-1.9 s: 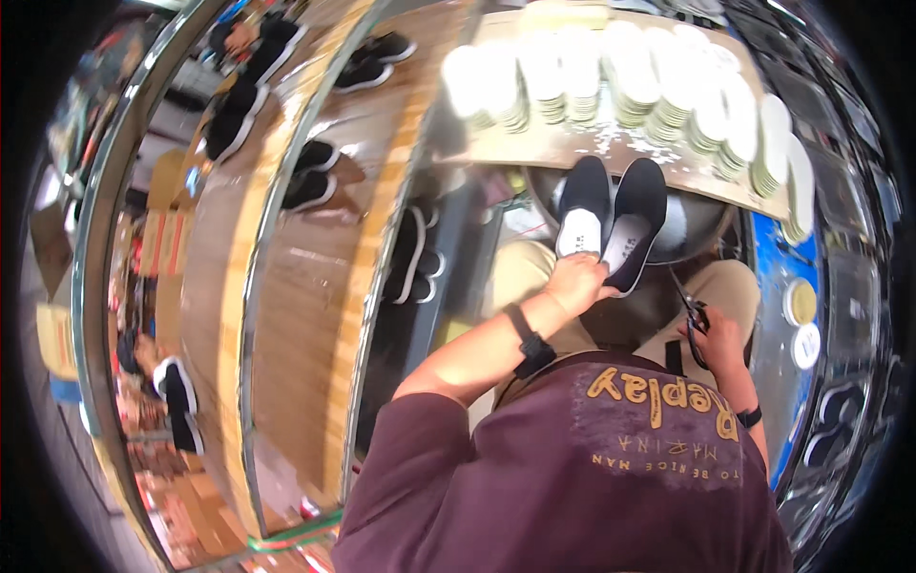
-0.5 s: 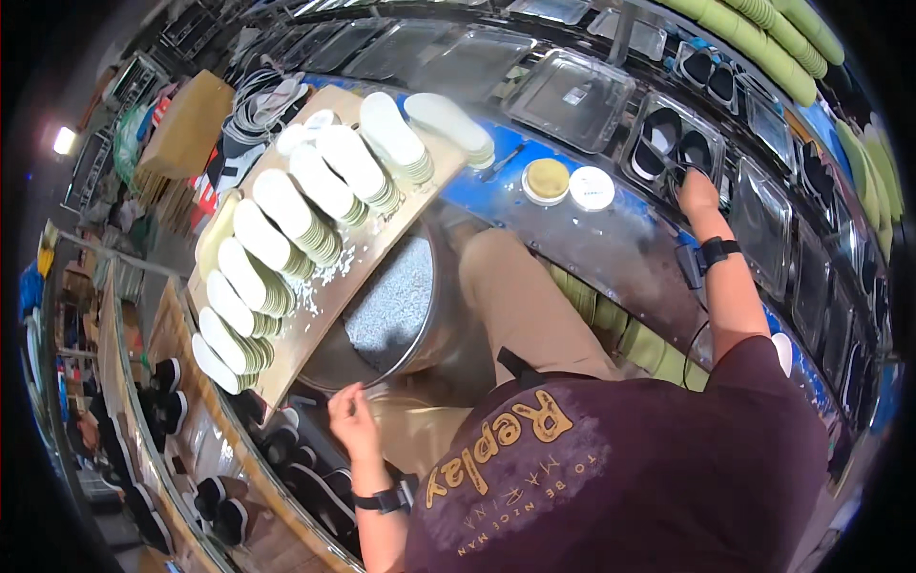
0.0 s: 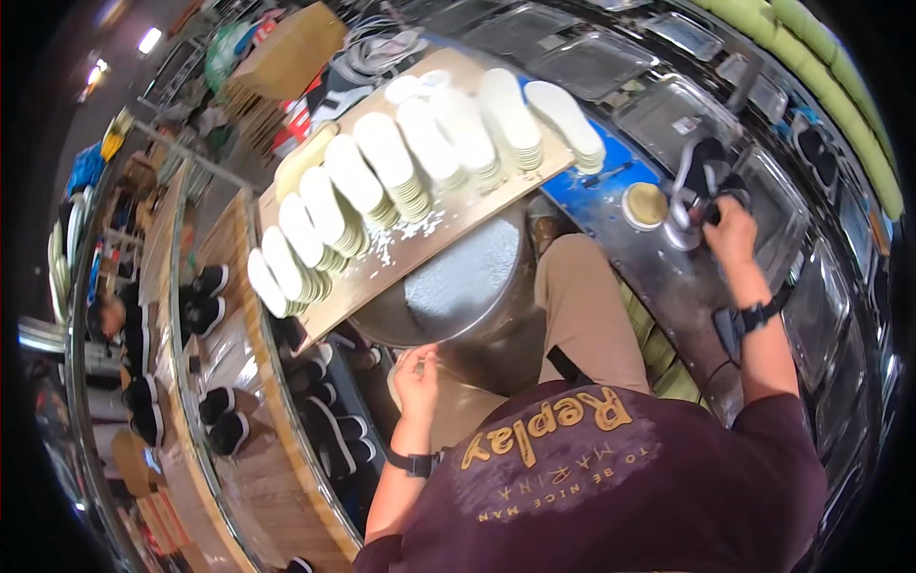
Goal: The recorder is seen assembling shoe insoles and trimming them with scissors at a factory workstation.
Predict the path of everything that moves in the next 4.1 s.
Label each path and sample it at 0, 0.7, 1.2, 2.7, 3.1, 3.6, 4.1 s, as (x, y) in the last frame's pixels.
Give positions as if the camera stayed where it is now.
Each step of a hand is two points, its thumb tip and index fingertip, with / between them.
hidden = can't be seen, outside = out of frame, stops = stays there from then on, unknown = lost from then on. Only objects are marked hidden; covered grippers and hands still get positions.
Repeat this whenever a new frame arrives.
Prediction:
black scissors: (706, 208) (461, 366) (488, 309) (472, 363) (480, 357) (519, 337) (457, 370)
pair of black slip-on shoes: (711, 183) (450, 289) (429, 316) (391, 350) (404, 337) (425, 311) (283, 548)
left hand: (433, 353)/(435, 349) (450, 308)/(444, 321) (422, 339)/(419, 329) (415, 352)/(418, 343) (407, 340)/(409, 336) (475, 358)/(449, 356) (281, 554)/(276, 559)
right hand: (702, 221)/(711, 211) (504, 343)/(502, 333) (518, 318)/(532, 290) (510, 373)/(526, 340) (518, 365)/(534, 335) (558, 334)/(578, 315) (515, 345)/(528, 319)

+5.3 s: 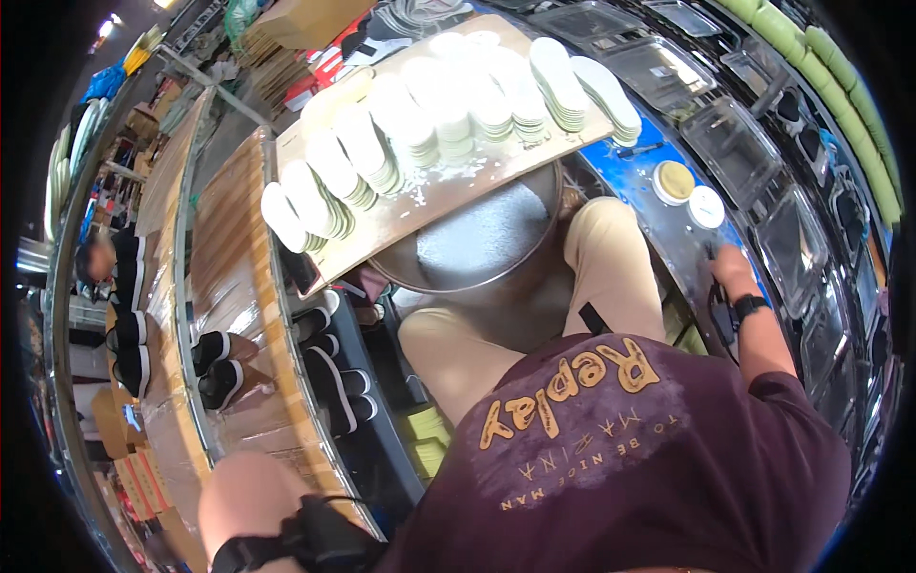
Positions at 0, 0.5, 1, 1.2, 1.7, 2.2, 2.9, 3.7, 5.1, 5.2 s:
black scissors: (714, 262) hidden hidden hidden hidden (723, 293) stops
right hand: (713, 265)/(722, 261) (675, 245)/(682, 244) (544, 301)/(541, 295) (457, 449)/(427, 433) (361, 362)/(372, 377) (414, 281)/(413, 293) (566, 349)/(554, 344) (674, 455)/(666, 451) (648, 381)/(641, 371) (641, 373)/(639, 365)

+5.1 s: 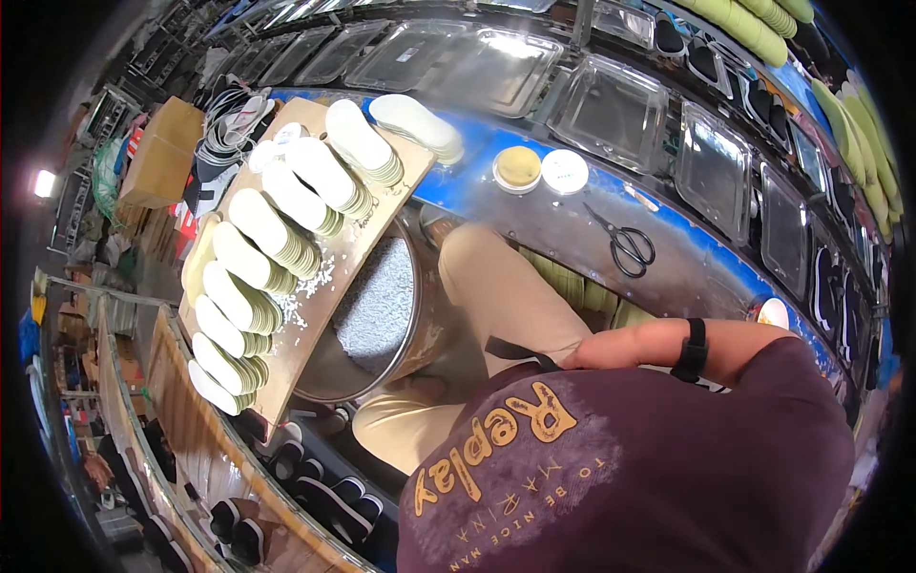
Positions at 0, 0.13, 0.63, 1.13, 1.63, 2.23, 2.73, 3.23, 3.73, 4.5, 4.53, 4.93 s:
pair of black slip-on shoes: (826, 289) (826, 289) (826, 289) (826, 289) (826, 289) (826, 289) (826, 289) (820, 272) (794, 210) (344, 340) (342, 340) (345, 332)
left hand: (458, 478)/(457, 457) (456, 478)/(455, 458) (450, 469)/(449, 445) (469, 421)/(468, 392) (440, 398)/(439, 378) (114, 231)/(115, 224) (383, 352)/(372, 337) (383, 388)/(362, 369) (393, 388)/(374, 369) (382, 380)/(381, 374) (378, 379)/(378, 373) (377, 314)/(377, 334)
right hand: (575, 386)/(567, 377) (565, 382)/(563, 372) (530, 294)/(531, 291) outside (332, 7)/(334, 6) (448, 256)/(447, 256) (655, 161)/(654, 157) (817, 293)/(819, 291) (792, 204)/(803, 208) (416, 360)/(410, 350) (423, 355)/(416, 346) (640, 249)/(636, 231)

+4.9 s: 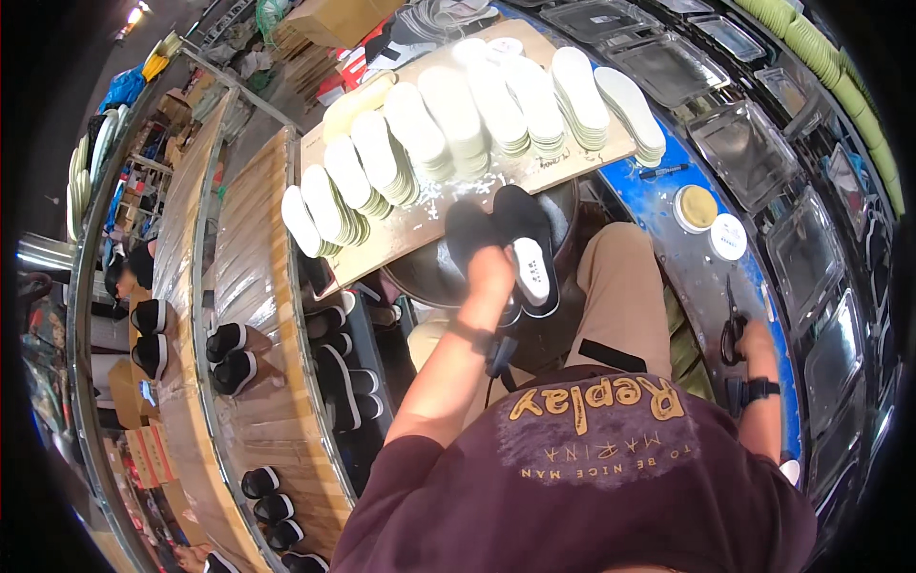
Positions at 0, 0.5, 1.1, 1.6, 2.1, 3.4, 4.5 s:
black scissors: (733, 327) (654, 278) (545, 303) (551, 316) (540, 325) (628, 267) (619, 271)
pair of black slip-on shoes: (504, 246) (453, 282) (441, 327) (417, 320) (425, 302) (353, 313) (248, 440)
left hand: (515, 248)/(501, 264) (440, 298)/(443, 291) (421, 349)/(423, 338) (420, 331)/(424, 324) (438, 303)/(446, 295) (421, 352)/(393, 352) (336, 320)/(328, 309)
right hand: (741, 344)/(746, 327) (655, 296)/(662, 273) (549, 328)/(574, 301) (547, 333)/(573, 311) (545, 348)/(566, 319) (630, 284)/(648, 271) (624, 287)/(638, 276)

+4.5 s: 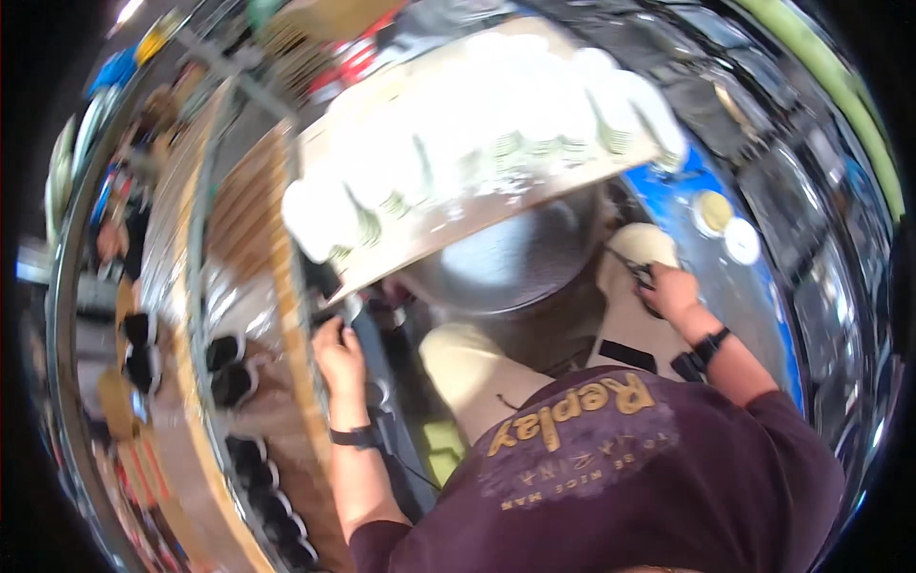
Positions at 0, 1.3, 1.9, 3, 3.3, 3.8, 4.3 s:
black scissors: (638, 275) (777, 314) (819, 361) (831, 453) (844, 410) (686, 283) (540, 342)
pair of black slip-on shoes: hidden (849, 440) (849, 440) (847, 424) (855, 402) (705, 238) (524, 269)
left hand: (345, 336)/(335, 324) (483, 324)/(479, 300) (468, 316)/(468, 297) (469, 313)/(456, 296) (479, 320)/(472, 302) (505, 322)/(504, 308) (493, 292)/(486, 300)
right hand: (642, 290)/(655, 278) (773, 337)/(792, 324) (815, 362)/(818, 356) (823, 454)/(829, 455) (839, 411)/(845, 416) (708, 286)/(714, 274) (574, 329)/(562, 317)

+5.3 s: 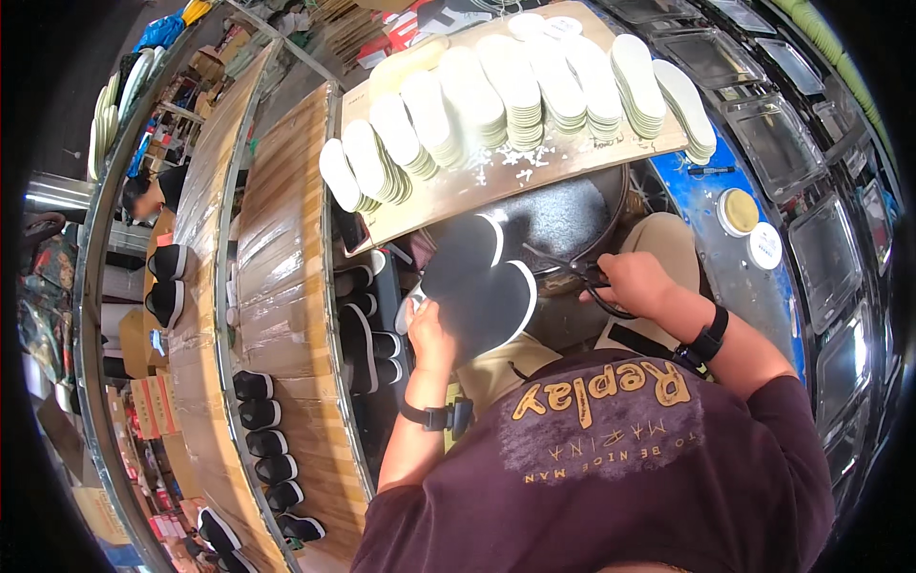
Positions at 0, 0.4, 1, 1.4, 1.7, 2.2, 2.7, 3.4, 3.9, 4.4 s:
black scissors: (584, 274) (581, 271) (581, 293) (582, 292) (572, 308) (635, 290) (629, 282) (617, 288) (664, 275) (739, 323)
pair of black slip-on shoes: (475, 284) (491, 306) (463, 267) (463, 267) (469, 267) (492, 242) (398, 306) hidden hidden hidden
left hand: (449, 310)/(448, 297) (459, 320)/(460, 305) (506, 292)/(501, 282) (486, 271)/(491, 264) (476, 264)/(486, 259) (518, 266)/(510, 252) (463, 344)/(440, 340) (271, 444)/(261, 448) (471, 227)/(461, 210) (530, 185)/(506, 163)
right hand: (585, 302)/(611, 277) (581, 296)/(609, 280) (586, 319)/(611, 296) (586, 316)/(611, 296) (578, 333)/(600, 305) (631, 313)/(653, 296) (625, 299)/(641, 280) (613, 307)/(635, 284) (672, 292)/(685, 282) (742, 336)/(746, 329)

